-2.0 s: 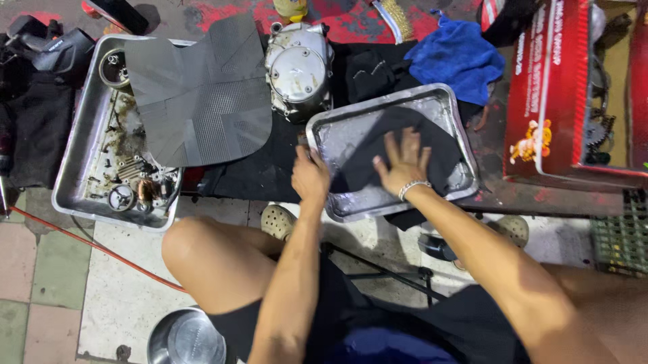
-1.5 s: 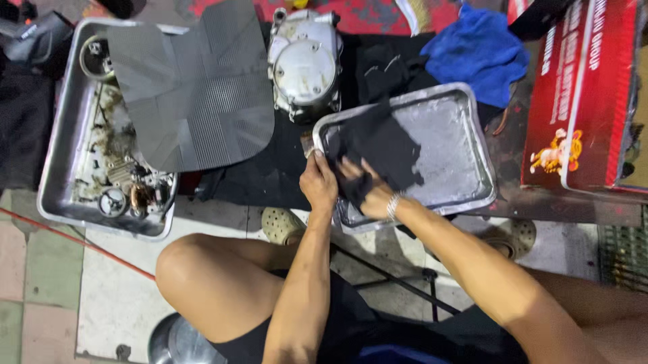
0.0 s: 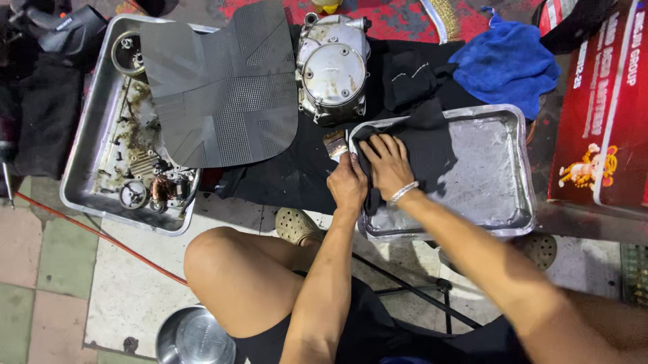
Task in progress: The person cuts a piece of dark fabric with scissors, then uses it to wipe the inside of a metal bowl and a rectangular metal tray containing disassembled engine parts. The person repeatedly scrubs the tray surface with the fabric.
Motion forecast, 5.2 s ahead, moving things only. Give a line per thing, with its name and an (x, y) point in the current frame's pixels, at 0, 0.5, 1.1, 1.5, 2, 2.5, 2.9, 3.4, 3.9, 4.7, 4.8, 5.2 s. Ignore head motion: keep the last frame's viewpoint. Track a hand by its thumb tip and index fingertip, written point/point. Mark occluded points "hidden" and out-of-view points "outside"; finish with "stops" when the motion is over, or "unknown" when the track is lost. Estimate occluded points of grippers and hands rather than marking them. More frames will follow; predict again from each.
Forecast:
dark fabric piece: (417, 147) (468, 152) (458, 175) (445, 134) (466, 130) (459, 140) (453, 135) (492, 181) (496, 183) (472, 185) (443, 199) (395, 250)
empty rectangular metal tray: (442, 172) (435, 178) (433, 175) (437, 174) (436, 177) (441, 179) (438, 180) (426, 170) (420, 165) (433, 159) (435, 167) (436, 161)
left hand: (352, 154)/(350, 155) (361, 156)/(350, 158) (360, 155)/(349, 157) (360, 159)/(350, 162) (362, 159)/(352, 162) (362, 156)/(352, 158) (360, 156)/(351, 156) (362, 155)/(351, 156) (359, 159)/(346, 159) (356, 171)/(344, 175) (356, 171)/(343, 174) (355, 168)/(341, 170)
right hand: (368, 164)/(361, 143) (446, 145)/(471, 121) (454, 170)/(495, 157) (421, 129)/(457, 108) (474, 114)/(481, 101) (456, 113)/(458, 109) (453, 111)/(454, 107) (525, 179)/(525, 184) (538, 196)/(525, 203) (478, 201)/(465, 209) (451, 210)/(440, 217) (404, 249)/(417, 244)

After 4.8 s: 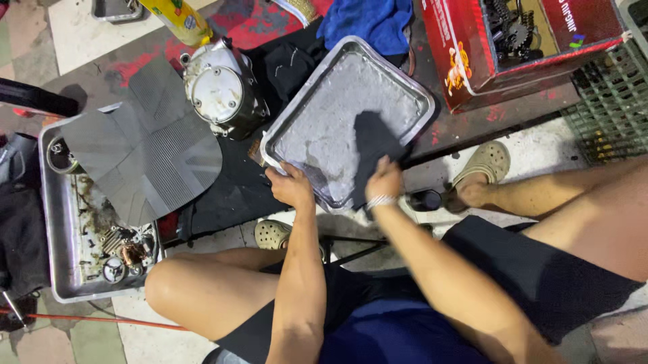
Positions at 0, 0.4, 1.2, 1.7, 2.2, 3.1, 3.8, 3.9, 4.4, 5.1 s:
dark fabric piece: (375, 147) (347, 209) (309, 128) (326, 159) (359, 134) (344, 156) (297, 152) (288, 159) (316, 160) (300, 143)
left hand: (282, 157)/(275, 165) (280, 155)/(272, 162) (272, 160)/(277, 164) (270, 155)/(274, 159) (271, 154)/(274, 157) (277, 151)/(277, 153) (293, 160)/(276, 142) (281, 161)/(266, 147) (277, 139)/(278, 149) (264, 129)/(269, 139)
right hand: (384, 153)/(382, 164) (353, 204)/(365, 195) (299, 161)/(292, 139) (338, 200)/(327, 196) (349, 183)/(351, 173) (335, 193)/(333, 186) (306, 125)/(305, 112) (315, 130)/(312, 113) (347, 163)/(321, 122) (343, 173)/(322, 121)

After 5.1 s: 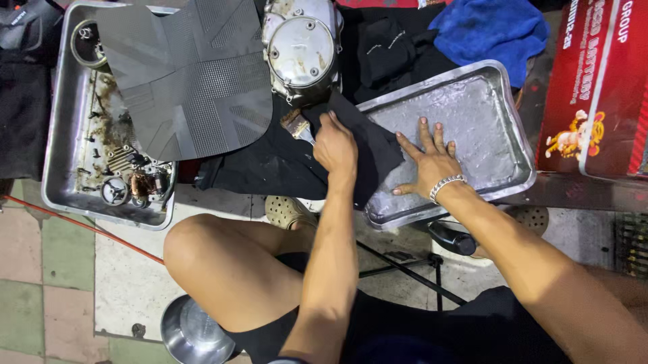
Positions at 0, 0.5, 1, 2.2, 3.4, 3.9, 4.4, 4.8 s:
dark fabric piece: (367, 147) (368, 138) (463, 109) (470, 167) (378, 180) (165, 298) (266, 326) (236, 340)
empty rectangular metal tray: (440, 145) (444, 143) (431, 155) (429, 142) (428, 144) (361, 149) (181, 307) (219, 277)
round metal bowl: (195, 331) (195, 331) (195, 331) (195, 331) (195, 331) (195, 331) (195, 331) (171, 350)
left hand: (335, 118)/(334, 128) (356, 94)/(349, 102) (485, 62)/(473, 65) (445, 172)/(463, 167) (362, 149)/(367, 162) (136, 272)/(131, 257) (236, 332)/(250, 325) (215, 358)/(224, 356)
right hand: (398, 197)/(399, 133) (397, 195)/(398, 133) (396, 195)/(405, 144) (395, 186)/(403, 165) (421, 219)/(423, 218) (417, 280)/(437, 235) (191, 283)/(190, 270) (230, 255)/(234, 242)

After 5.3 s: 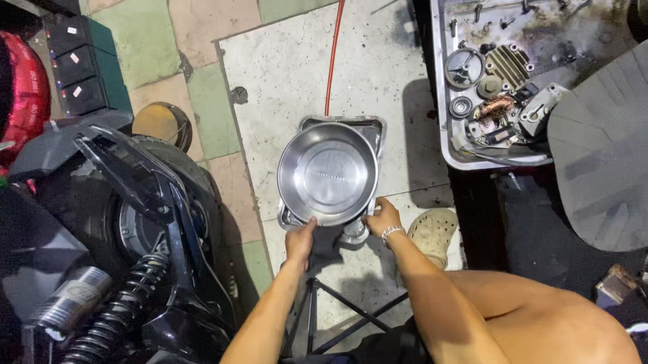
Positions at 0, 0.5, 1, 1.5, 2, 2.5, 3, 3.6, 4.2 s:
dark fabric piece: (324, 243) (307, 229) (353, 180) outside outside hidden hidden hidden hidden
empty rectangular metal tray: (334, 182) (290, 159) (313, 132) hidden hidden hidden hidden hidden hidden
round metal bowl: (328, 175) (289, 149) (289, 149) hidden hidden hidden hidden hidden hidden
left hand: (314, 220)/(315, 234) (293, 211)/(303, 213) (328, 157)/(330, 151) outside outside outside unknown
right hand: (365, 216)/(375, 202) (332, 219)/(339, 186) (343, 226)/(354, 192) outside outside outside outside unknown

